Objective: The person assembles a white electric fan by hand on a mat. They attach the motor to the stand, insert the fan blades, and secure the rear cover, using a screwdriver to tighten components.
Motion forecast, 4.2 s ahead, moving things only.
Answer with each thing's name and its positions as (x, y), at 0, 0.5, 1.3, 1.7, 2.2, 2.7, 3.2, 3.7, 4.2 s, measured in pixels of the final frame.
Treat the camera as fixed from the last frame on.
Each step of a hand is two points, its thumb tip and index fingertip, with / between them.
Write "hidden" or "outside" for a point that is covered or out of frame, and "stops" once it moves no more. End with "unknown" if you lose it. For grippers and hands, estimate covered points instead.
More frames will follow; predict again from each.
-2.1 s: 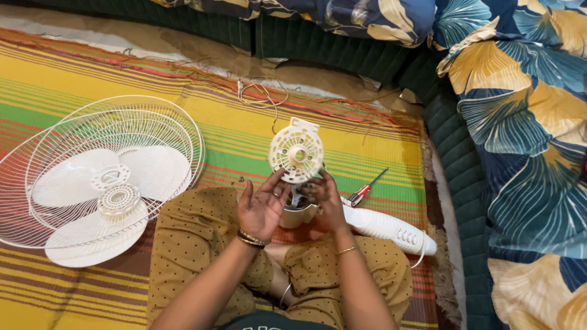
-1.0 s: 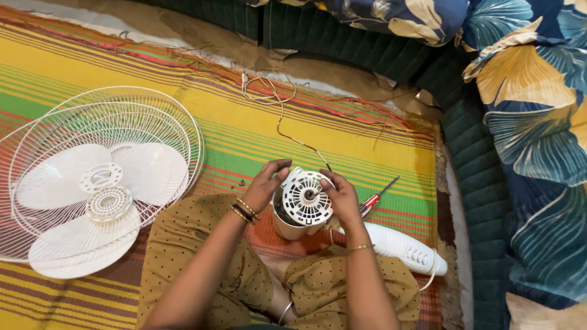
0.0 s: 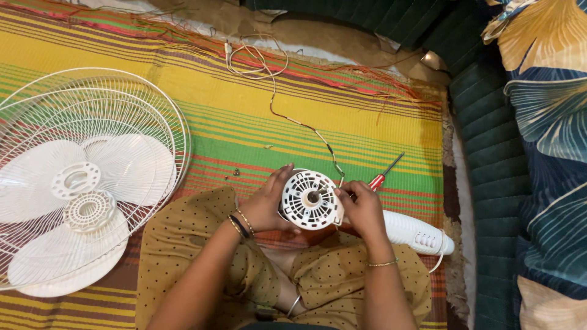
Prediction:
round white slotted motor cover: (310, 199) (307, 195) (301, 201) (304, 198) (301, 202) (306, 211) (317, 223) (315, 220) (307, 221)
white fan stand with motor: (390, 228) (377, 224) (369, 224) (374, 223) (373, 223) (375, 225) (382, 227) (382, 227) (378, 225)
left hand: (298, 232)/(291, 162) (295, 228)/(282, 157) (297, 198)/(297, 173) (293, 192)/(285, 159) (293, 196)/(288, 156) (302, 236)/(304, 177) (305, 247)/(315, 197) (309, 255)/(311, 184) (298, 251)/(310, 185)
right hand: (337, 190)/(342, 189) (336, 184)/(338, 188) (315, 185)/(314, 172) (332, 170)/(314, 168) (316, 189)/(311, 178) (333, 182)/(323, 201) (361, 190)/(347, 209) (339, 189)/(338, 211) (326, 193)/(324, 212)

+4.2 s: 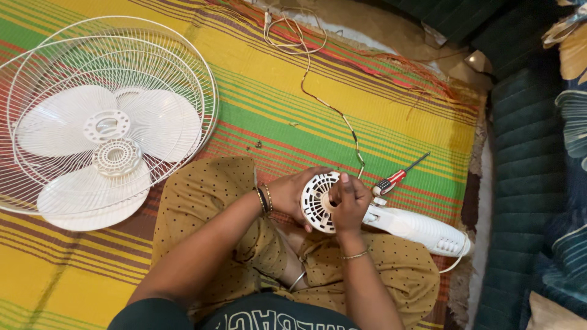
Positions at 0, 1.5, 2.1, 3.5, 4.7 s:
round white slotted motor cover: (321, 203) (334, 222) (322, 196) (326, 196) (310, 191)
white fan stand with motor: (389, 220) (405, 233) (412, 226) (414, 235) (409, 232)
left hand: (307, 230)/(329, 167) (353, 194)/(343, 186) (342, 172)/(336, 169) (315, 220)/(326, 177) (323, 220)/(336, 210)
right hand: (346, 177)/(339, 197) (372, 172)/(356, 178) (333, 220)/(355, 185) (324, 214)/(346, 186) (327, 207)/(343, 182)

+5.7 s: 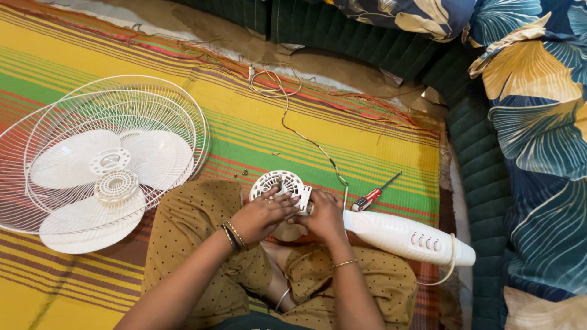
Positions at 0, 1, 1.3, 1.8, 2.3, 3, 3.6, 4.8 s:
round white slotted motor cover: (279, 190) (290, 197) (294, 197) (290, 199) (294, 196) (290, 198) (289, 195) (292, 190)
white fan stand with motor: (365, 225) (361, 226) (358, 223) (354, 218) (358, 222) (353, 222) stops
left hand: (278, 220)/(297, 207) (264, 172)/(283, 177) (268, 181)/(286, 173) (275, 182)/(289, 174) (288, 185)/(290, 172) (266, 181)/(291, 174) (285, 187)/(288, 167) (285, 185)/(285, 164)
right hand: (291, 220)/(306, 197) (297, 225)/(319, 178) (296, 230)/(322, 177) (287, 235)/(317, 182) (291, 231)/(326, 176) (281, 233)/(302, 173) (280, 233)/(302, 172) (296, 200)/(303, 177)

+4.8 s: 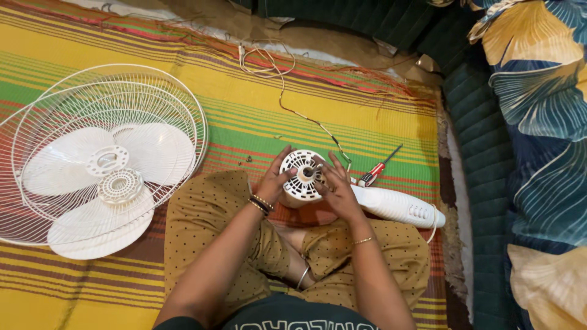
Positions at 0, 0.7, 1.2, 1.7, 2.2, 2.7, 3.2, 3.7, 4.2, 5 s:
round white slotted motor cover: (304, 175) (309, 184) (310, 185) (315, 183) (316, 181) (310, 178) (315, 172) (315, 178) (313, 184) (312, 193)
white fan stand with motor: (369, 199) (370, 193) (371, 193) (387, 198) (388, 201) (385, 199) (387, 200) (386, 199) (387, 203) (389, 207)
left hand: (295, 170)/(290, 147) (306, 206)/(301, 164) (308, 206)/(299, 163) (314, 180)/(315, 174) (323, 197)/(313, 160) (309, 209)/(283, 154) (307, 208)/(278, 148) (303, 215)/(284, 154) (299, 189)/(300, 179) (309, 206)/(288, 171)
right hand: (312, 185)/(315, 161) (326, 179)/(321, 176) (323, 176)/(319, 174) (327, 182)/(323, 169) (332, 204)/(333, 167) (331, 201)/(336, 164) (338, 191)/(337, 165) (337, 202)/(338, 169) (339, 206)/(337, 170) (337, 212)/(335, 179)

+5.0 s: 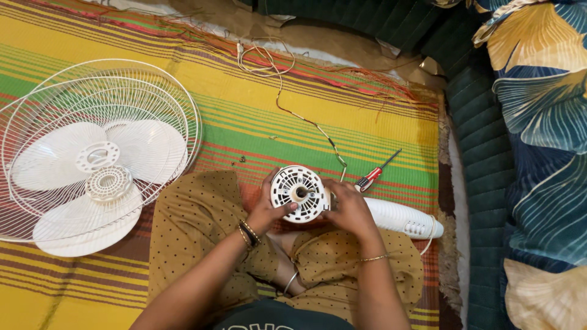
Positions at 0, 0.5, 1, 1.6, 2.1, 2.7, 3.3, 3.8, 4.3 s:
round white slotted motor cover: (299, 193) (293, 193) (273, 183) (281, 196) (286, 195) (292, 195) (289, 196) (283, 202) (283, 204)
white fan stand with motor: (376, 212) (356, 209) (374, 195) (394, 265) (382, 275) (381, 282) (366, 273) stops
left hand: (295, 207)/(277, 170) (291, 204)/(277, 167) (273, 192)/(267, 167) (275, 179)/(286, 169) (281, 176)/(281, 172) (287, 176)/(280, 175) (289, 173)/(294, 166) (292, 191)/(300, 177) (290, 187)/(296, 172)
right hand: (323, 214)/(322, 181) (304, 217)/(310, 186) (277, 189)/(270, 180) (282, 196)/(282, 194) (284, 187)/(285, 181) (298, 223)/(322, 180) (287, 225)/(313, 200) (274, 236)/(312, 195) (278, 237)/(310, 195)

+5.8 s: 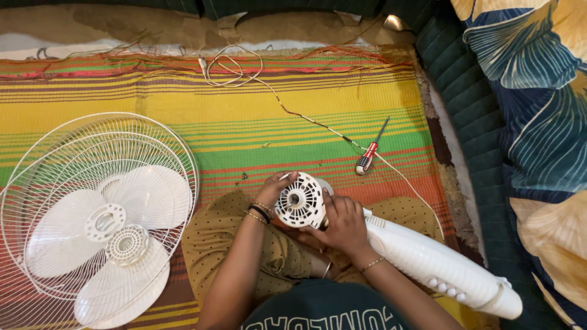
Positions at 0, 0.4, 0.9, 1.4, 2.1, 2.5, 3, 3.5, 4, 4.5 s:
round white slotted motor cover: (299, 200) (304, 181) (303, 181) (302, 179) (301, 180) (298, 189) stops
white fan stand with motor: (399, 246) (400, 237) (399, 237) (397, 240) (397, 240) (398, 241) (398, 239) (401, 239) (405, 237) (374, 242)
left hand: (294, 175)/(298, 177) (285, 169)/(289, 159) (291, 176)/(277, 154) (290, 173)/(283, 157) (289, 171)/(283, 163) (297, 172)/(296, 164) (296, 169)/(291, 153) (297, 171)/(295, 158) (301, 173)/(302, 164) (287, 161)/(291, 155)
right hand: (304, 228)/(326, 190) (307, 207)/(329, 176) (305, 209)/(329, 177) (308, 210)/(330, 179) (316, 210)/(331, 185) (306, 219)/(328, 189) (306, 215)/(330, 180) (307, 217)/(325, 180) (315, 172)/(323, 177) (302, 161)/(312, 172)

